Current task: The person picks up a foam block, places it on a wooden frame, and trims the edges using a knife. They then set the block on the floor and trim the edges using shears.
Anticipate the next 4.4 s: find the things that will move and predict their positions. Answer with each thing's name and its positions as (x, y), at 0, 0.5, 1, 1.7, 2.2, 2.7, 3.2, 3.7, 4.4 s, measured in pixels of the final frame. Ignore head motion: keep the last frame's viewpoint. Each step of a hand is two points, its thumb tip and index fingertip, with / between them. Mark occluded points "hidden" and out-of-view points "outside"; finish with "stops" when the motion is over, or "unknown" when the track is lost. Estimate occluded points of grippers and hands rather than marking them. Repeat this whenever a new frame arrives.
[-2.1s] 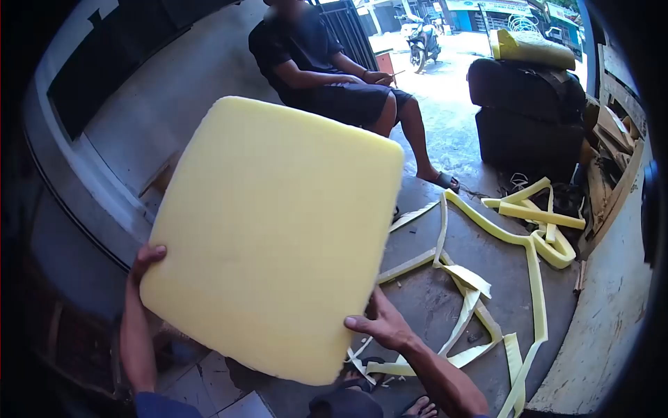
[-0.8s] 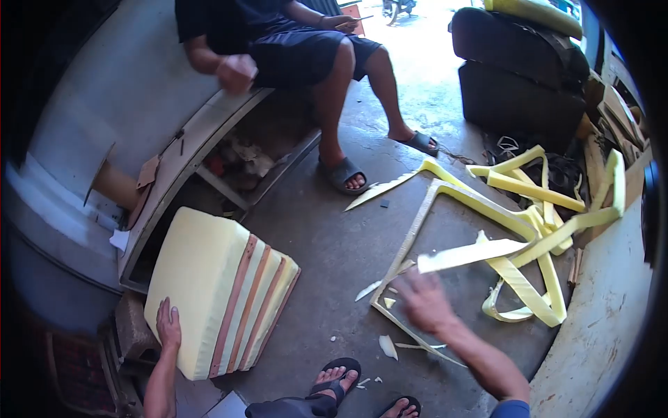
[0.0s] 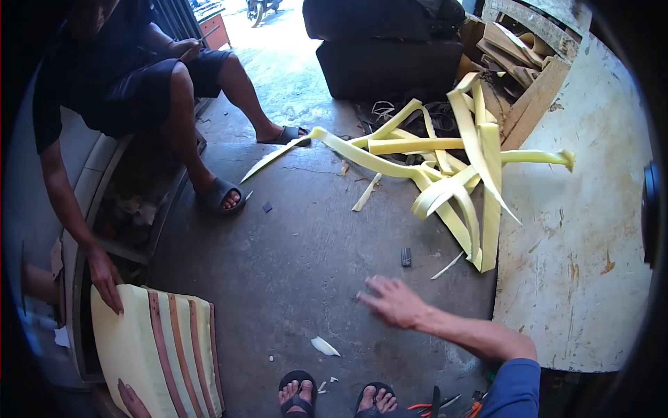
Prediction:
rectangular foam block on wooden frame: hidden hidden hidden hidden hidden hidden hidden (389, 380) (408, 350)
left hand: (128, 384)/(119, 378) (134, 373)/(122, 362) (149, 342)/(129, 336) (381, 410)/(404, 392) (347, 389)/(358, 373) (370, 391)/(376, 372) outside (321, 316)/(307, 305) (386, 302)/(376, 304)
right hand: (381, 308)/(365, 296) (418, 251)/(415, 233) (390, 359)/(399, 339) outside unknown

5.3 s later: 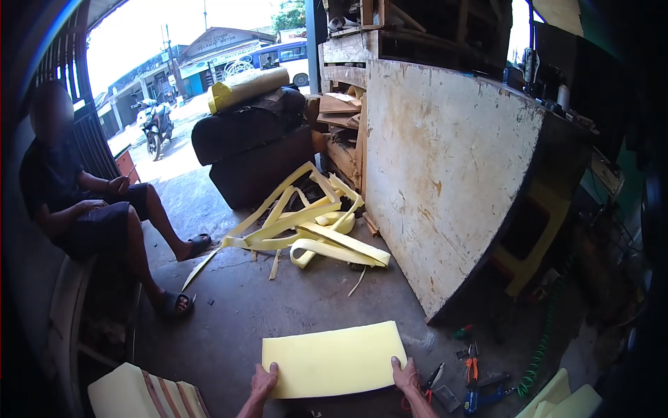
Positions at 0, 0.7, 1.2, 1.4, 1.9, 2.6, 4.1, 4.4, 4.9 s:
rectangular foam block on wooden frame: (334, 361) (332, 334) (320, 339) (305, 320) (321, 333) (336, 342) (336, 338) (348, 327) (382, 310)
long knife with wooden handle: hidden outside outside (442, 407) (424, 291) (319, 368) (322, 352) (348, 349) (413, 320)
left hand: (273, 367)/(256, 366) (279, 346)/(260, 316) (285, 342)/(266, 308) (301, 314)/(280, 268) (309, 332)/(292, 277) (302, 344)/(281, 294) (311, 336)/(288, 292) (316, 334)/(306, 284) (380, 307)/(381, 263)
right hand: (394, 359)/(406, 360) outside/(451, 412) outside outside/(470, 417) (442, 387)/(394, 388) outside outside/(327, 416) outside/(355, 412) (414, 368)/(403, 373)

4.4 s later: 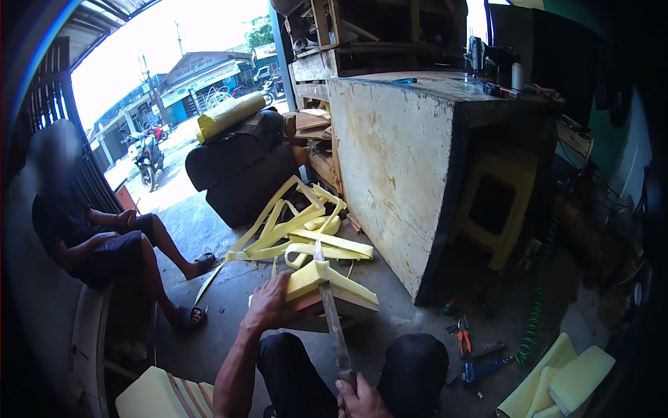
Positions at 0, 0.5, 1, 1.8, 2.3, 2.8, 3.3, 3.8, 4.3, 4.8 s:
rectangular foam block on wooden frame: (318, 295) (345, 282) (339, 279) (342, 280) (342, 281) (350, 284) (348, 283) (352, 285) (354, 291) (358, 285)
long knife with wooden handle: (334, 324) (383, 293) (363, 298) (347, 303) (338, 296) (335, 305) (322, 309) (321, 305) (339, 307) (343, 307)
short yellow foam offcut: hidden hidden hidden (346, 256) (346, 256) (346, 256) (346, 256) (361, 257) (395, 259) (394, 244)
left hand: (304, 311)/(291, 272) (352, 285)/(348, 249) (352, 279)/(337, 247) (320, 292)/(311, 259) (324, 291)/(312, 261) (335, 306)/(313, 279) (332, 297)/(311, 274) (339, 299)/(317, 272) (345, 302)/(331, 271) (347, 302)/(334, 271)
right hand: (340, 378)/(341, 372) (381, 329)/(376, 335) (357, 339)/(354, 344) (340, 349)/(338, 353) (333, 341)/(332, 344) (334, 348)/(332, 352) (324, 356)/(324, 360) (324, 358)/(327, 358) (336, 369)/(351, 365) (341, 359)/(358, 356)

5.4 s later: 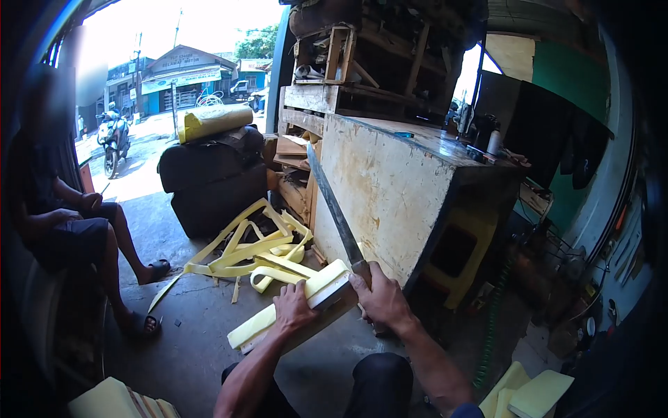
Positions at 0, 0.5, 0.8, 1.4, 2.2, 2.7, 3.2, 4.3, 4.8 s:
rectangular foam block on wooden frame: (297, 310) (274, 328) (269, 326) (252, 285) (271, 282) (270, 282) (268, 282) stops
long knife with wooden handle: (344, 232) (286, 339) (246, 333) (290, 289) (306, 308) (307, 308) (305, 305) (294, 298) (286, 303)
short yellow foam offcut: (349, 296) (335, 307) stops
left hand: (320, 312)/(302, 284) (235, 353)/(223, 320) (239, 346)/(219, 324) (255, 291)/(243, 255) (269, 286)/(271, 251) stops
right hand: (350, 279)/(362, 275) (287, 371)/(291, 376) (242, 364)/(245, 371) (287, 322)/(276, 324) (314, 326)/(298, 331) (311, 328)/(298, 335) (309, 327)/(296, 334) (286, 326)/(286, 332) (276, 331)/(280, 337)

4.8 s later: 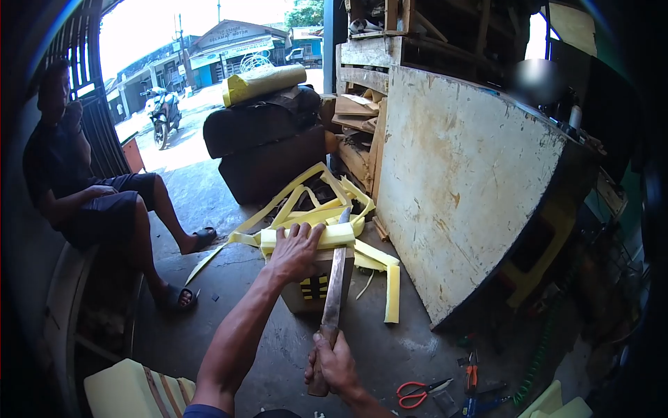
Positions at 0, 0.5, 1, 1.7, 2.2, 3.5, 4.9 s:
long knife with wooden handle: (333, 298) (324, 301) (316, 297) (307, 281) (308, 301) (295, 290) (309, 287)
short yellow foam offcut: hidden hidden (309, 230) (309, 230) (309, 230) (307, 227) (313, 210)
left hand: (317, 271)/(319, 228) (315, 272)/(314, 224) (289, 274)/(284, 232) (286, 273)/(283, 229) (301, 284)/(274, 250) stops
right hand: (316, 334)/(320, 339) (305, 344)/(311, 347) (301, 334)/(305, 339) (294, 319)/(297, 323) (292, 347)/(296, 349) (279, 332)/(285, 334) (291, 348)/(309, 337)

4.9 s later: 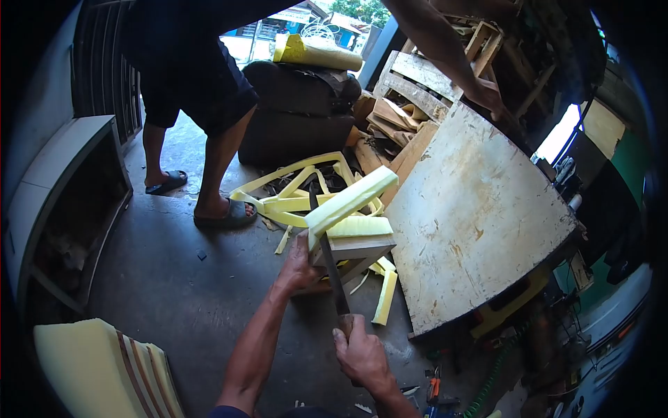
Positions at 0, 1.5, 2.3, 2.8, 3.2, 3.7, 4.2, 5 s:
rectangular foam block on wooden frame: (347, 251) (345, 248) (281, 332) (292, 338) (300, 348) (290, 344) (312, 334) (326, 367)
long knife with wooden handle: (334, 274) (329, 285) (405, 324) (363, 335) stops
orange-handled shears: (405, 394) (405, 394) (405, 394) (405, 394) (405, 394) (405, 394) (400, 390) (387, 367)
short yellow foam offcut: (352, 199) (317, 204) (274, 216) stops
left hand: (328, 272)/(312, 232) (317, 281)/(299, 248) (282, 370)/(295, 356) (233, 329)/(216, 326) (251, 365)/(236, 367) (228, 312)/(224, 312) (345, 352)/(347, 335) (337, 411)/(348, 397)
right hand: (335, 337)/(352, 326) (329, 321)/(343, 311) (415, 361)/(423, 353) (354, 365)/(360, 354) (352, 355)/(354, 346) (406, 375)/(409, 372) (386, 396)/(396, 389) (364, 372)/(370, 373)

